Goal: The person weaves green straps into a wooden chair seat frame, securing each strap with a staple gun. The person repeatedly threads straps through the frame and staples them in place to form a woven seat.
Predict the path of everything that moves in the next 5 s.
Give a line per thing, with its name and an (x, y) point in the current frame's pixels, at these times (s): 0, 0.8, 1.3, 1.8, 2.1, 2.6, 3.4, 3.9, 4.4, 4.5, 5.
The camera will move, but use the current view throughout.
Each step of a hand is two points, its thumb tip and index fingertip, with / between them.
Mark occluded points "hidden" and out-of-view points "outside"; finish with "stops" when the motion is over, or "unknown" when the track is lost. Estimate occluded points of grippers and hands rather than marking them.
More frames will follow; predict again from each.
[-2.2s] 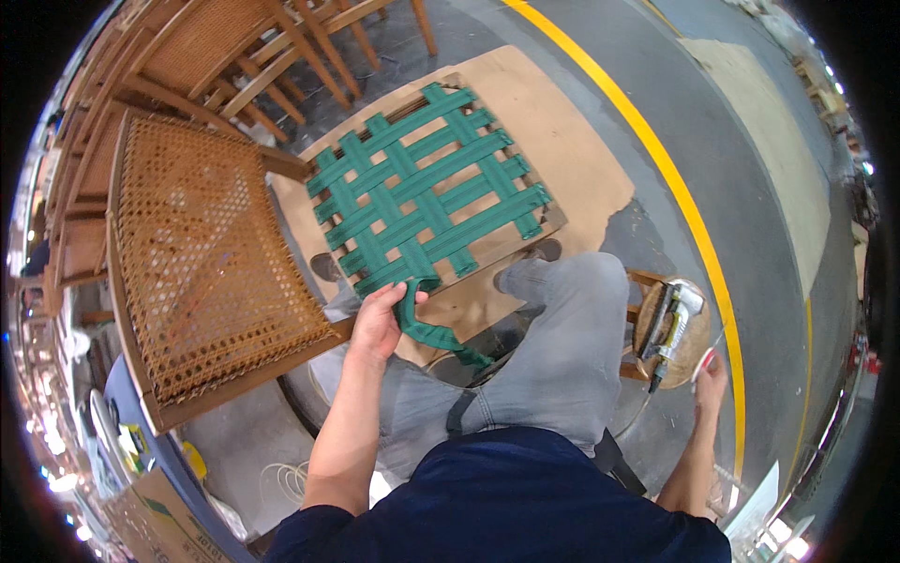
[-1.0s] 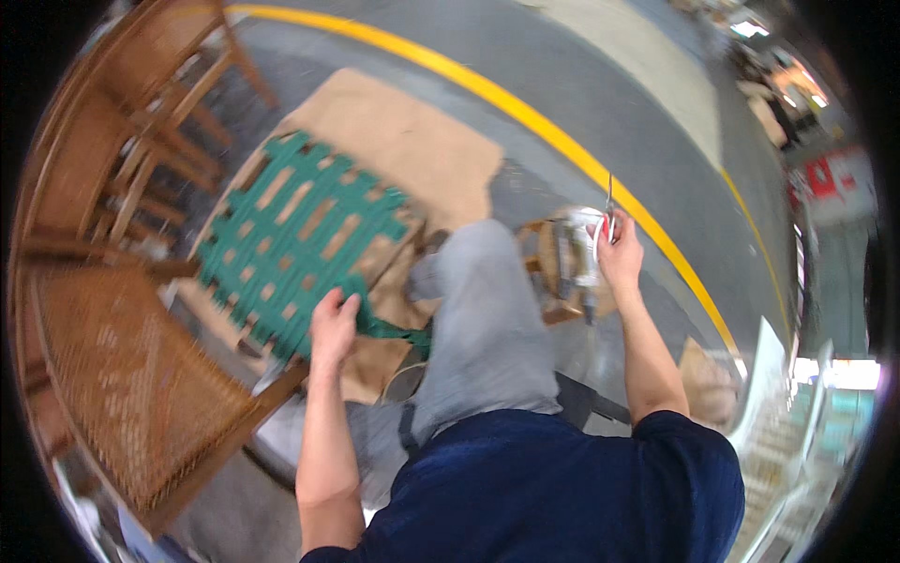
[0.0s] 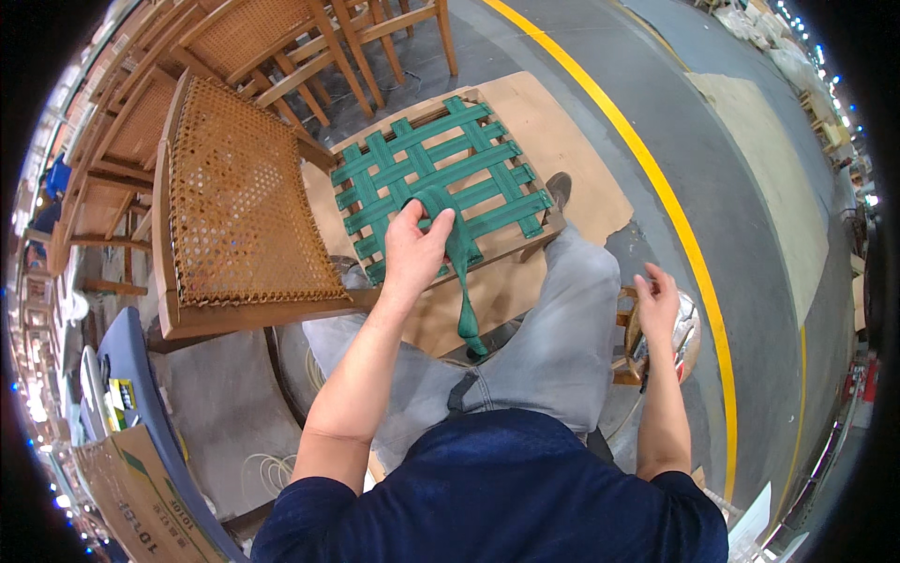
long green webbing strap: (453, 239) (472, 116) (570, 201) (496, 239) (514, 208) (442, 217) (502, 259) (484, 240) (466, 231) (470, 231) (466, 211)
left hand: (452, 211)/(446, 221) (517, 248)/(481, 222) (429, 269)/(463, 261) (499, 278)/(507, 271) (487, 264)/(526, 250) (416, 162)/(429, 158) (472, 235)/(472, 233) (474, 251)/(473, 241) (426, 170)/(442, 165) (424, 173)/(438, 164) (439, 178)/(434, 161)
right hand: (636, 279)/(646, 264) (518, 36)/(491, 26) (699, 72)/(668, 58) (498, 196)/(486, 202) (519, 197)/(510, 195) (500, 302)/(507, 289) (494, 201)/(494, 216) (468, 200)/(469, 202) (470, 174)/(472, 172) (468, 164)/(472, 164) (458, 146)/(465, 149)

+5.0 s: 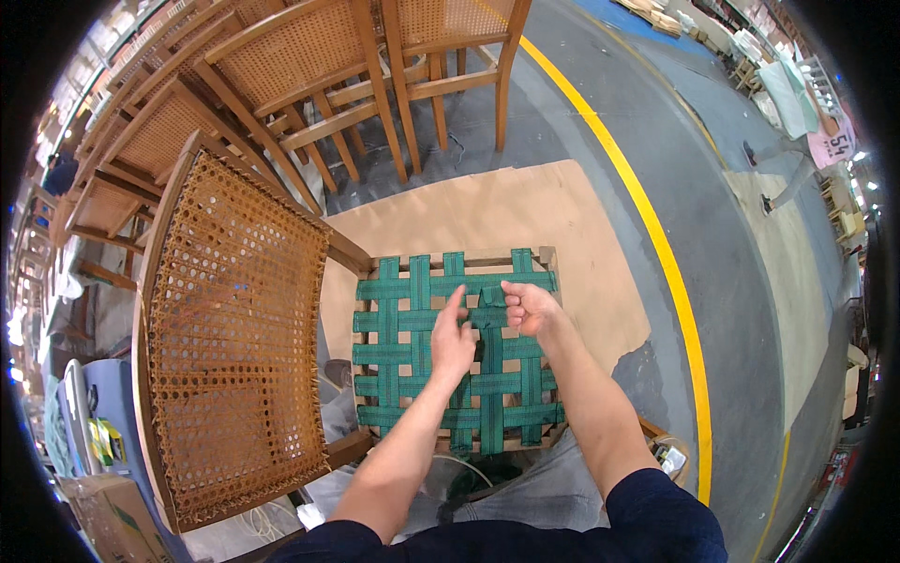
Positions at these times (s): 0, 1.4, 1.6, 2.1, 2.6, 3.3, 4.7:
long green webbing strap: (492, 359) (487, 361) (494, 364) (462, 366) (475, 357) hidden (491, 373)
gray pneumatic staple gun: (671, 459) hidden hidden (647, 471) (649, 461) (529, 275) (499, 277)
left hand: (473, 322)/(472, 299) (483, 287)/(479, 264) (493, 284)/(487, 256) (478, 283)/(475, 256) (484, 282)/(478, 255) unknown
right hand: (500, 281)/(507, 289) (488, 257)/(489, 254) (512, 247)/(516, 241) (666, 460)/(674, 458) (655, 467)/(672, 459) (514, 245)/(520, 255) (482, 259)/(492, 273)

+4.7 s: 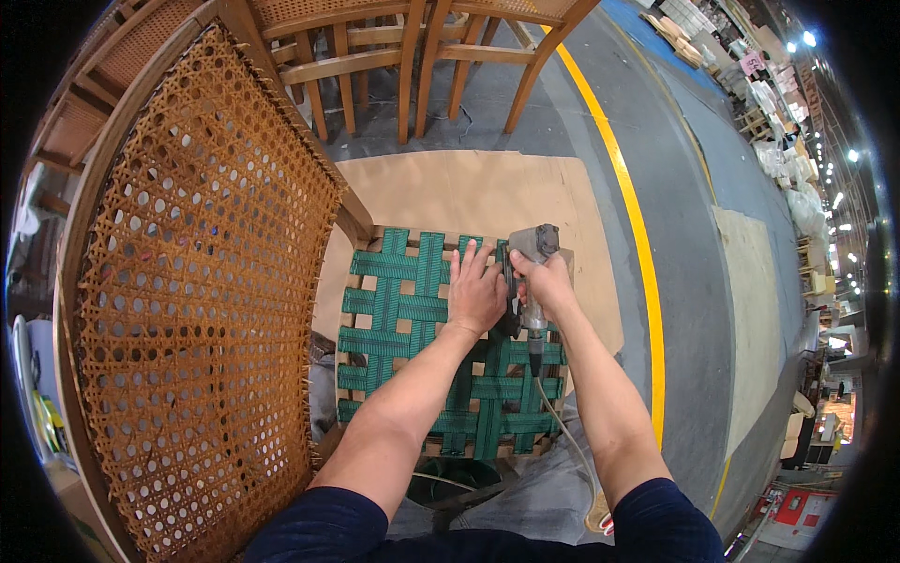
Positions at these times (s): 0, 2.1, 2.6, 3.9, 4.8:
long green webbing strap: (492, 373) (472, 400) (481, 410) (459, 422) (458, 398)
gray pneumatic staple gun: (530, 274) (602, 510) stops
left hand: (501, 278)/(501, 262) (451, 397)/(455, 399) (472, 455)/(467, 459) (445, 396)/(459, 396) (445, 381)/(460, 382)
right hand: (510, 249)/(516, 266) (630, 460)/(637, 452) (459, 423)/(459, 421) (450, 442)/(463, 425) (603, 510)/(610, 506)

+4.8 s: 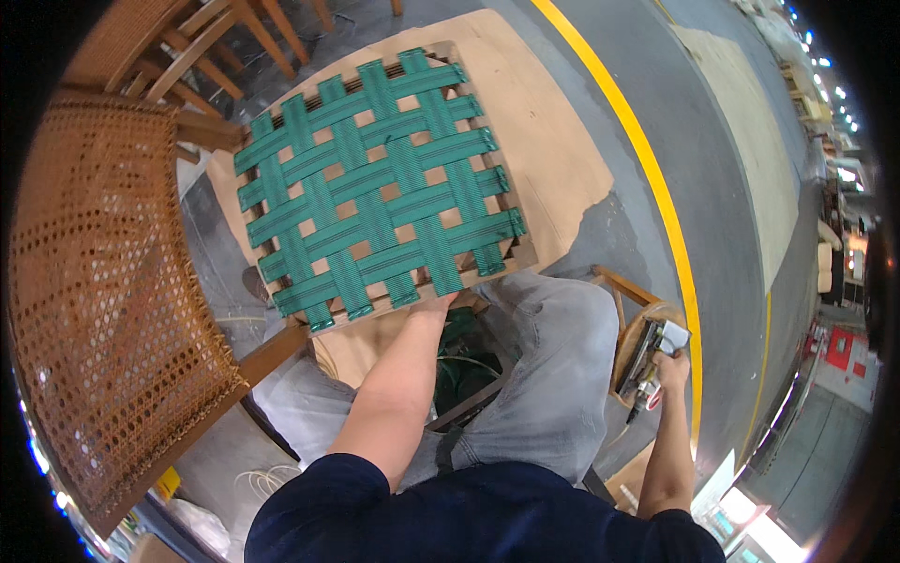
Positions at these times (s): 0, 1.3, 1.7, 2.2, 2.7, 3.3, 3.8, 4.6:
long green webbing strap: (440, 267) (484, 259) (482, 252) (471, 280) (423, 306) (427, 309) (426, 319) (436, 324)
gray pneumatic staple gun: (655, 358) (485, 319) (463, 327) (529, 326) (493, 322) (478, 319) (555, 337) (656, 349)
left hand: (417, 254)/(435, 249) (441, 250)/(456, 248) (446, 252)/(461, 252) (465, 325)/(466, 312) (434, 241)/(450, 255) (434, 236)/(449, 249) (428, 248)/(431, 252) (437, 295)/(419, 263)
right hand: (658, 357)/(666, 350) (475, 309)/(484, 307) (459, 315)/(466, 314) (516, 300)/(519, 296) (476, 301)/(485, 306) (465, 299)/(476, 303) (549, 304)/(553, 298) (658, 331)/(654, 339)

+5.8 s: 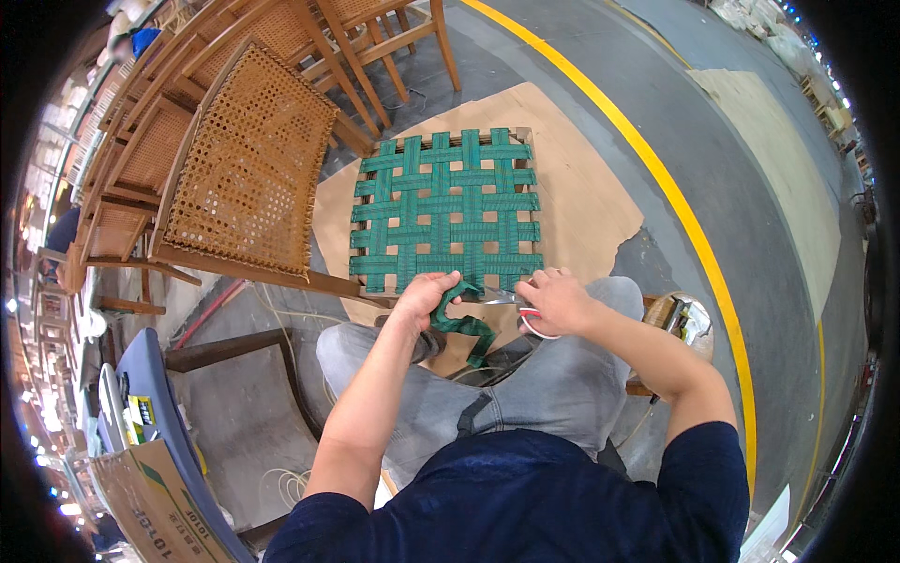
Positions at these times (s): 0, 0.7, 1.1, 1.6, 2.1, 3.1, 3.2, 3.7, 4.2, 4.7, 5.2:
long green webbing strap: (453, 318) (445, 329) (483, 314) (471, 316) (460, 336) (457, 270) (445, 252) (430, 233) (426, 244) (427, 219) (408, 209)
red and white handled scissors: (520, 307) (659, 301) (682, 371) stops
left hand: (456, 272)/(463, 284) (439, 294)/(447, 287) (467, 276)/(467, 275) (458, 282)/(461, 285) (444, 308)/(448, 301) (436, 239)/(428, 239) (438, 238)/(430, 239) (418, 225)/(416, 233) (362, 166)/(368, 173) (377, 164)/(375, 175) (381, 188)/(383, 179)
right hand: (523, 326)/(524, 291) (653, 296)/(670, 286) (685, 366)/(699, 360) (634, 263)/(641, 247) (504, 309)/(496, 283) (460, 262)/(460, 261) (443, 241)/(437, 253) (453, 210)/(427, 228) (509, 249)/(525, 243) (514, 244)/(534, 228) (403, 172)/(409, 169)

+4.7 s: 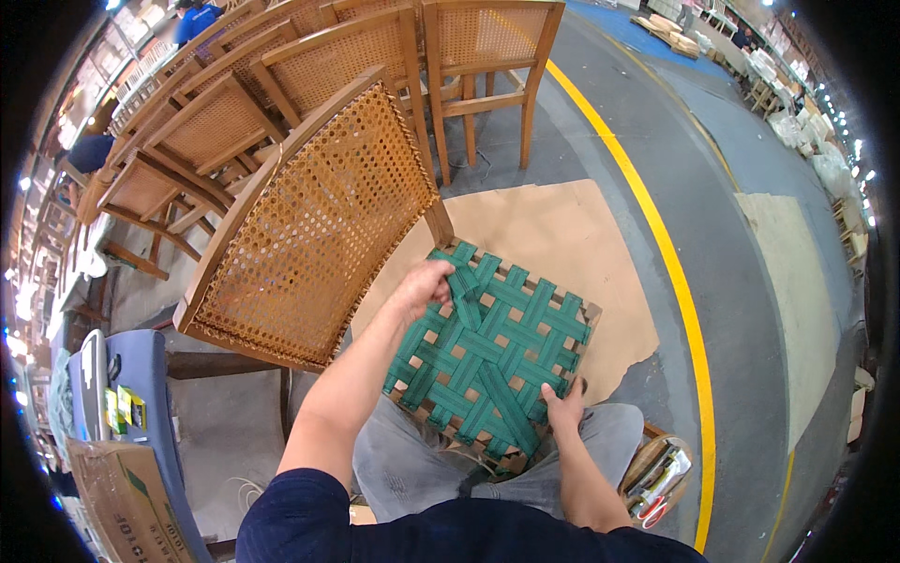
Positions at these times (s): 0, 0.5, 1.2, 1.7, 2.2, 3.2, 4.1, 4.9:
wooden chair with cane back and green webbed seat: (419, 303) (406, 316) stops
long green webbing strap: (478, 345) (468, 338) (466, 341) (477, 331) (472, 325) (457, 365) (485, 351) (481, 348)
gray pneumatic staple gun: (662, 476) (662, 476) (662, 476) hidden hidden (653, 476) (487, 257) (461, 265)
left hand: (443, 267)/(439, 281) (446, 308)/(450, 295) (448, 311)/(445, 301) (425, 312)/(425, 308) (451, 283)/(447, 267) (438, 279)/(439, 262) (456, 285)/(449, 261) (458, 287)/(452, 265)
right hand: (544, 378)/(565, 364) (474, 299)/(480, 296) (470, 311)/(469, 304) (464, 287)/(464, 286) (453, 257)/(454, 256) (656, 479)/(664, 480) (483, 239)/(492, 242) (451, 253)/(458, 260)

